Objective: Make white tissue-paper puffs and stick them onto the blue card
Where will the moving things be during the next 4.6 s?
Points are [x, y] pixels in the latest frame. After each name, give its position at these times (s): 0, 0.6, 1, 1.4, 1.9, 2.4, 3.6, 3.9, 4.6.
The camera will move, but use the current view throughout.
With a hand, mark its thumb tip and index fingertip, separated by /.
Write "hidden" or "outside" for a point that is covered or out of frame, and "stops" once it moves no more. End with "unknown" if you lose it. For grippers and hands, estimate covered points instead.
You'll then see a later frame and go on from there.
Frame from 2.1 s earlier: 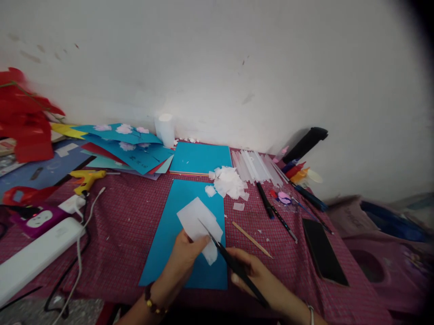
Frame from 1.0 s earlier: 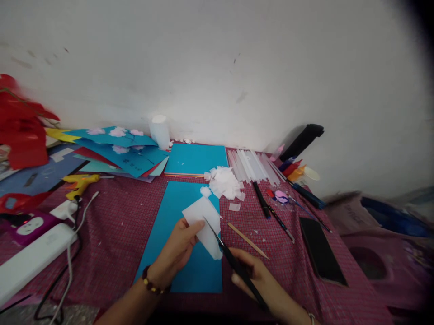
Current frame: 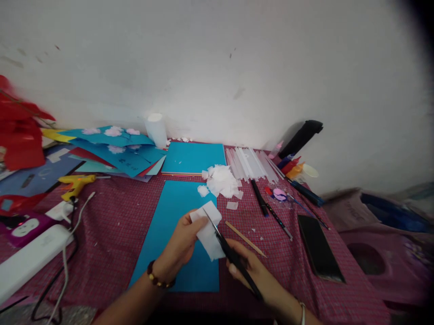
black-handled scissors: [232, 255] [236, 238] [238, 229] [237, 222] [232, 254] [235, 266] [240, 283] [238, 289] [234, 280]
white tissue paper: [208, 229] [216, 217] [219, 212] [198, 205] [189, 219] [190, 226] [198, 247] [199, 258] [178, 244]
left hand: [211, 217]/[210, 215] [222, 203]/[222, 201] [226, 198]/[227, 196] [206, 200]/[206, 196] [190, 226]/[201, 211] [191, 234]/[188, 235] [192, 252]/[200, 258] [196, 263]/[223, 247] [189, 272]/[195, 266]
right hand: [228, 266]/[219, 244] [232, 246]/[225, 226] [233, 234]/[228, 223] [242, 228]/[228, 225] [235, 276]/[219, 244] [243, 285]/[231, 274] [252, 307]/[237, 292] [247, 309]/[236, 297] [245, 295]/[227, 287]

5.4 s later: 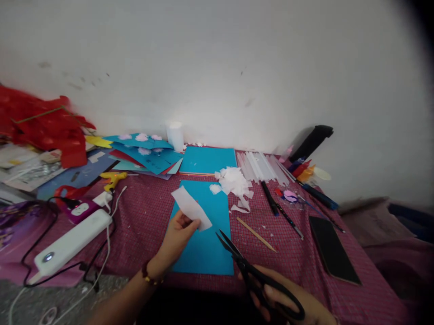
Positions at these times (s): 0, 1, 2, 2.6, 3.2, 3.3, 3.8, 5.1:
black-handled scissors: [250, 272] [244, 251] [244, 252] [245, 256] [240, 248] [240, 248] [236, 246] [219, 239]
white tissue paper: [191, 209] [203, 203] [212, 208] [221, 223] [218, 225] [218, 224] [212, 219] [197, 206]
left hand: [202, 219]/[198, 208] [212, 213]/[208, 201] [207, 201]/[210, 199] [223, 218]/[222, 213] [224, 225]/[228, 222] [225, 227]/[229, 224] [216, 222]/[219, 218] [198, 201]/[202, 206]
right hand: [267, 289]/[244, 277] [261, 262]/[237, 258] [253, 261]/[237, 253] [256, 263]/[237, 260] [254, 257]/[231, 254] [252, 256]/[230, 253] [241, 251]/[225, 253] [226, 220]/[221, 214]

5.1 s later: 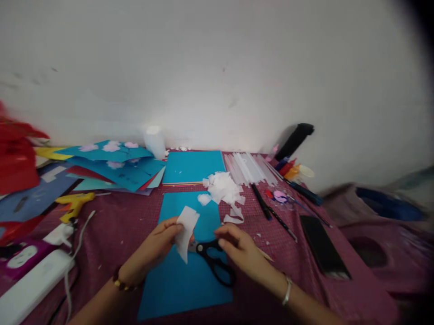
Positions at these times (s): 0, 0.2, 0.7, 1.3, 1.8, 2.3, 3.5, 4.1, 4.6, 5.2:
white tissue paper: [186, 231] [205, 244] [217, 256] [223, 253] [188, 306] [196, 274] [218, 233] [217, 231] [212, 234] [169, 253]
white tissue strip: hidden hidden hidden hidden [218, 251] [216, 226] hidden hidden hidden hidden
left hand: [186, 225]/[192, 230] [201, 245]/[209, 254] [219, 249]/[221, 224] [219, 250]/[226, 250] [175, 285]/[170, 279] [202, 239]/[197, 221] [216, 227]/[200, 208] [216, 223]/[201, 207] [201, 231]/[208, 220] [173, 240]/[176, 238]
right hand: [220, 243]/[214, 236] [223, 232]/[217, 236] [233, 246]/[234, 246] [229, 256]/[229, 253] [234, 228]/[239, 231] [215, 223]/[216, 220] [219, 227]/[217, 212] [223, 222]/[218, 211] [217, 229]/[214, 212] [222, 265]/[211, 240]

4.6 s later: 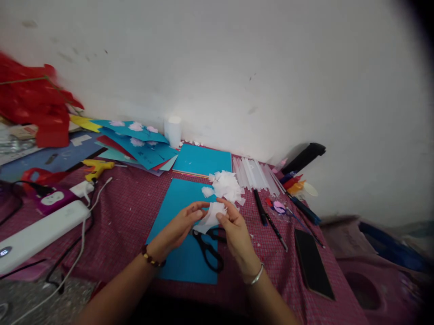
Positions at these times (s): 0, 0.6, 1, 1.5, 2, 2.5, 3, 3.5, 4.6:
black-handled scissors: [205, 243] [202, 238] [206, 242] [224, 235] [220, 225] [226, 224] [225, 219] [222, 228] hidden
white tissue paper: [211, 217] [170, 224] [162, 213] [183, 204] [195, 204] [198, 207] [195, 205] [194, 206] [196, 200]
left hand: [203, 211]/[209, 205] [177, 214]/[178, 214] [166, 209]/[170, 203] [186, 200]/[190, 193] [199, 202]/[203, 196] [202, 201]/[201, 206] [201, 199]/[194, 206] [197, 204]/[195, 209] [200, 199]/[198, 199]
right hand: [216, 213]/[216, 199] [212, 248]/[207, 225] [217, 254]/[207, 234] [220, 245]/[211, 223] [219, 230]/[209, 217] [228, 228]/[217, 216] [231, 221]/[218, 214] [231, 228]/[213, 228] unknown

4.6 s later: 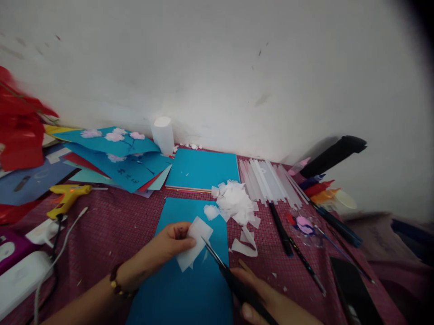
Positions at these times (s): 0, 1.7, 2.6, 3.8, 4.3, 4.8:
black-handled scissors: hidden [237, 282] [232, 283] [218, 314] stops
white tissue paper: [195, 243] [195, 231] [189, 237] [184, 245] [190, 244] [184, 247]
left hand: [200, 244]/[198, 239] [194, 235]/[192, 223] [194, 241]/[197, 220] [185, 230]/[186, 218] [188, 230]/[192, 224] [188, 229]/[190, 223]

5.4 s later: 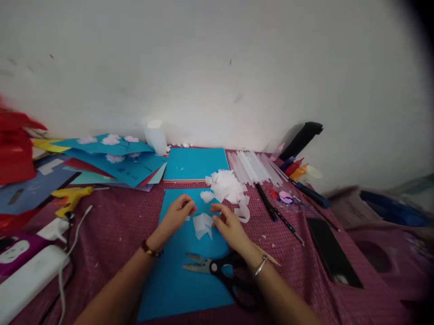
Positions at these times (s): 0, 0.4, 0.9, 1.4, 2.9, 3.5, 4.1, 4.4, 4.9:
small white tissue square: hidden [204, 217] [205, 218] [213, 221] [213, 213] [198, 208] stops
small white tissue square: hidden hidden hidden hidden hidden [210, 224] [215, 214] [215, 217] [216, 212]
left hand: [196, 203]/[197, 206] [199, 215]/[200, 216] [205, 214]/[200, 214] [202, 212]/[203, 205] [207, 218]/[207, 225] [192, 204]/[192, 195] [213, 222]/[217, 217] [212, 221]/[217, 218] [209, 220]/[215, 211]
right hand: [217, 216]/[212, 205] [217, 217]/[212, 208] [208, 223]/[209, 217] [215, 218]/[217, 221] [216, 219]/[214, 222] [219, 225]/[212, 223] [215, 221]/[215, 219] [215, 220]/[216, 220] [216, 223]/[215, 216]

